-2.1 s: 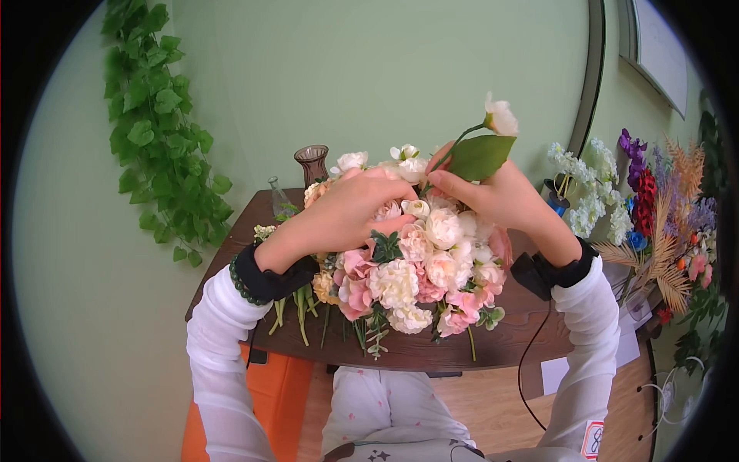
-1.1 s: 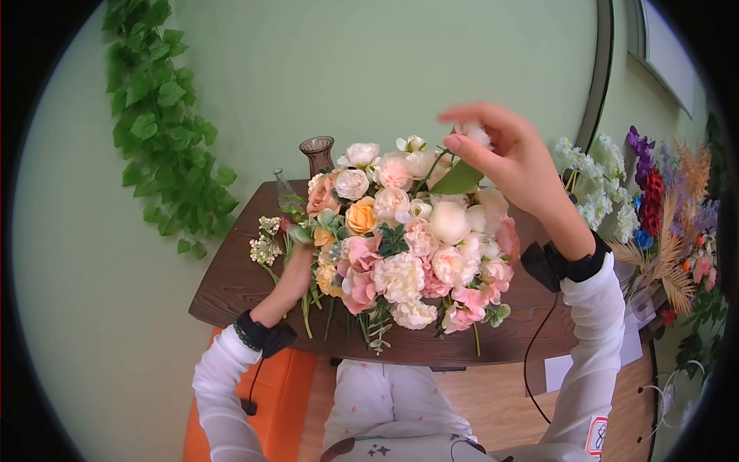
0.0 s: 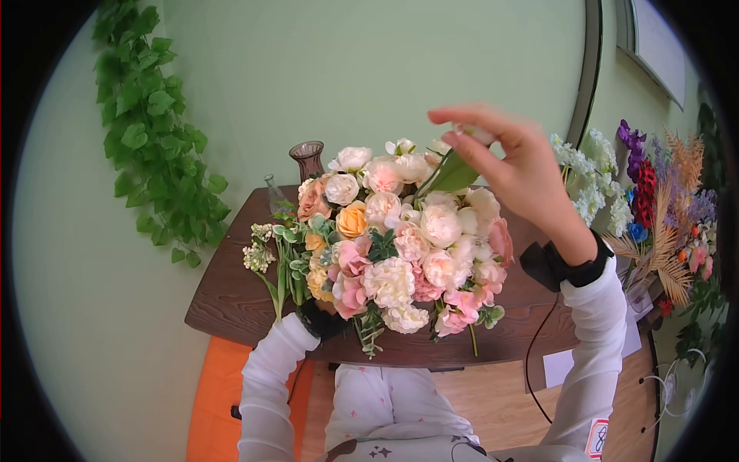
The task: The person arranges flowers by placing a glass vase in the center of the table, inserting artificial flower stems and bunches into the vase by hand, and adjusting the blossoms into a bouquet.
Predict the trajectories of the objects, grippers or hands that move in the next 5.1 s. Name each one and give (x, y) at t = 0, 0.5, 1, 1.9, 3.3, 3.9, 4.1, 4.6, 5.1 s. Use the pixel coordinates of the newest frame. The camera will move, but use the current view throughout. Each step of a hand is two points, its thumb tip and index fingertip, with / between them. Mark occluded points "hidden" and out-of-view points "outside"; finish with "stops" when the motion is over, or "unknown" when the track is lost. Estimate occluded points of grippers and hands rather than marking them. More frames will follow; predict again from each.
white rose stem with green leaf: (476, 132) (513, 104) (528, 98) (505, 84) (459, 133) (429, 166) (432, 169) (427, 167) (443, 163)
left hand: (355, 279)/(366, 257) (340, 290)/(359, 264) (344, 286)/(339, 251) (342, 275)/(331, 243) (341, 298)/(354, 232) unknown
right hand: (453, 143)/(437, 123) (480, 105)/(466, 82) (496, 93)/(477, 61) (441, 160)/(441, 86) (457, 155)/(446, 126) (426, 179)/(430, 168) (428, 182)/(430, 171) (427, 173)/(431, 170) (429, 185)/(430, 169)

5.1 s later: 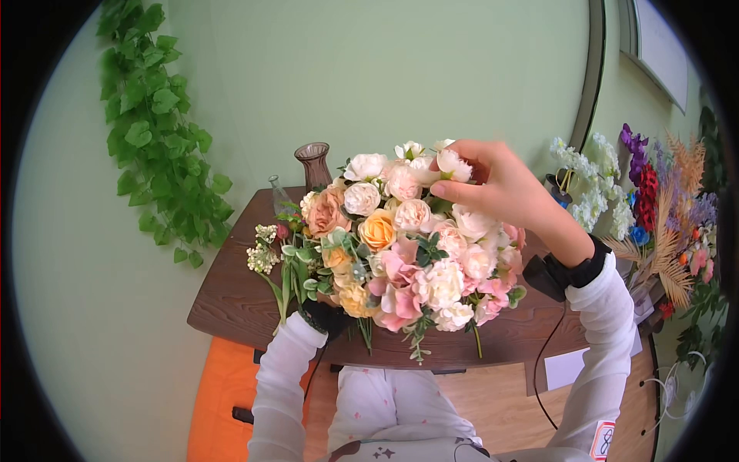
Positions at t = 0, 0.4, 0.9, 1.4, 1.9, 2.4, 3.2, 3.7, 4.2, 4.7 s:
white rose stem with green leaf: (453, 165) (462, 165) (466, 167) (458, 192) (455, 192) (454, 183) (466, 183) (459, 183) (461, 172) (464, 178)
right hand: (439, 187)/(440, 171) (436, 189)/(441, 195) (441, 192)/(443, 196) (435, 208)/(448, 207) (442, 209)/(454, 204) (436, 205)/(443, 200) (449, 206)/(451, 202) (440, 206)/(447, 204) (453, 191)/(445, 170) (462, 195)/(459, 173)

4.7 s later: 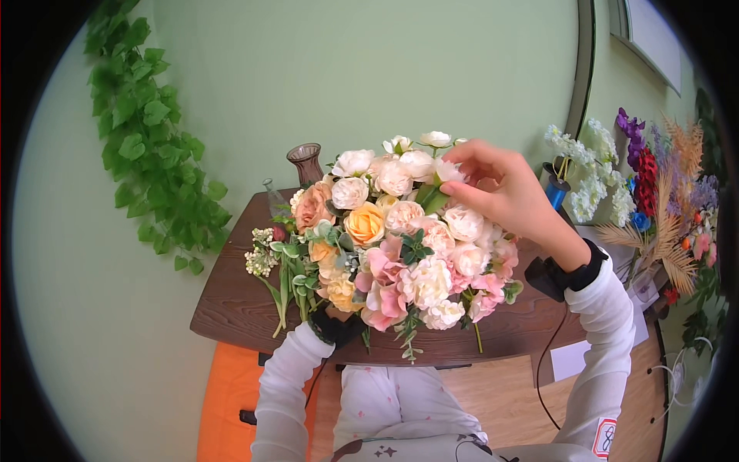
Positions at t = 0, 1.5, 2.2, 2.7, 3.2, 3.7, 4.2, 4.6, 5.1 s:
white rose stem with green leaf: (449, 171) (563, 54) (631, 53) (639, 75) (632, 59) (632, 200) (453, 183) (445, 166) (430, 184)
left hand: (353, 274)/(393, 247) (393, 286)/(400, 259) (286, 232)/(279, 216) (405, 313)/(411, 249) (409, 308)/(405, 253) (413, 311)/(402, 258) (417, 300)/(400, 256) (416, 297)/(399, 252) (410, 293)/(403, 238)
right hand: (448, 189)/(444, 167) (476, 98)/(464, 112) (591, 53)/(562, 52) (608, 79)/(572, 71) (595, 75)/(541, 83) (432, 179)/(425, 175) (407, 218)/(413, 211) (422, 195)/(415, 155) (418, 199)/(408, 171)

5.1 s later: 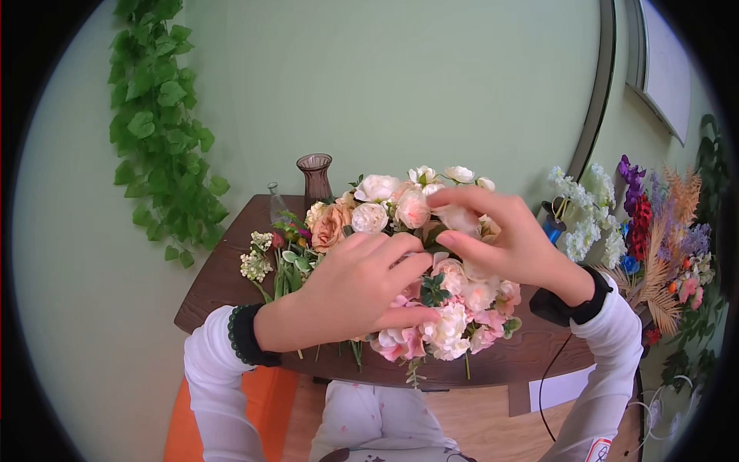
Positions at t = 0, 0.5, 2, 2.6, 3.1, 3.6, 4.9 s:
white rose stem with green leaf: (457, 218) (439, 238) (445, 225) (445, 225) (445, 225) (445, 225) hidden
pale pink bud sprig with forked stem: (468, 365) (468, 365) (468, 365) (468, 365) (468, 365) (468, 365) (521, 307)
left hand: (423, 319)/(424, 266) (426, 314)/(435, 264) (388, 245)/(408, 230) (386, 238)/(396, 226) (301, 214)/(303, 193) (363, 326)/(368, 303) unknown
right hand: (445, 232)/(439, 203) (435, 250)/(426, 232) (495, 229)/(494, 224) (456, 283)/(451, 253) (549, 246)/(536, 221) (477, 310)/(470, 307) (509, 294)/(508, 298)

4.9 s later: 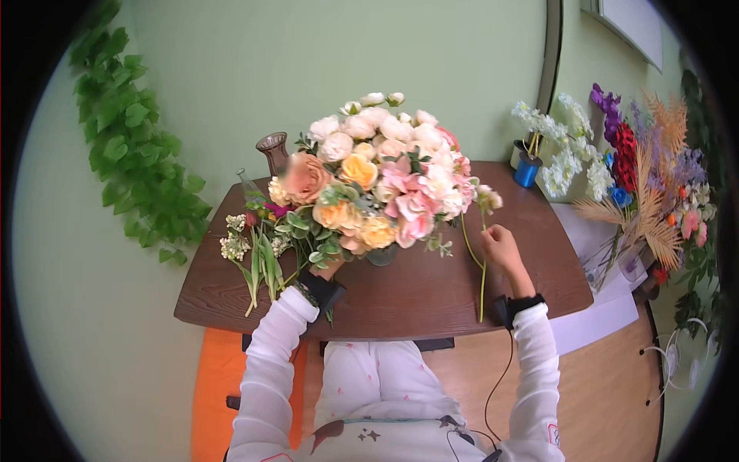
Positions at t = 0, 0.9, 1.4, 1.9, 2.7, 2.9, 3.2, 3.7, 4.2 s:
pale pink bud sprig with forked stem: (484, 243) (466, 269) (464, 272) (468, 274) (458, 283) stops
right hand: (482, 234)/(483, 239) (489, 275)/(480, 272) (472, 284)/(473, 265) (477, 280)/(468, 273) (463, 280)/(458, 277) (470, 275)/(464, 273) (503, 187)/(492, 170) (392, 136)/(376, 120) (391, 146)/(379, 133)

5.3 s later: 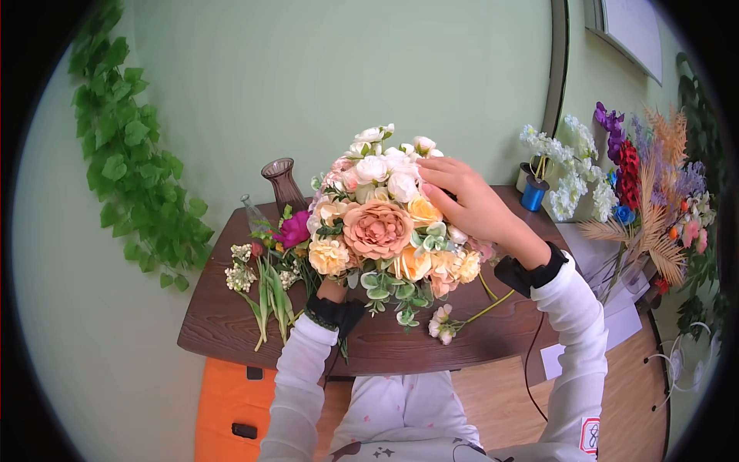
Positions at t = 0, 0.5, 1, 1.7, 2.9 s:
right hand: (428, 189)/(419, 172) (424, 197)/(408, 172) (408, 201)/(394, 179) (394, 216)/(374, 170) (391, 215)/(390, 178)

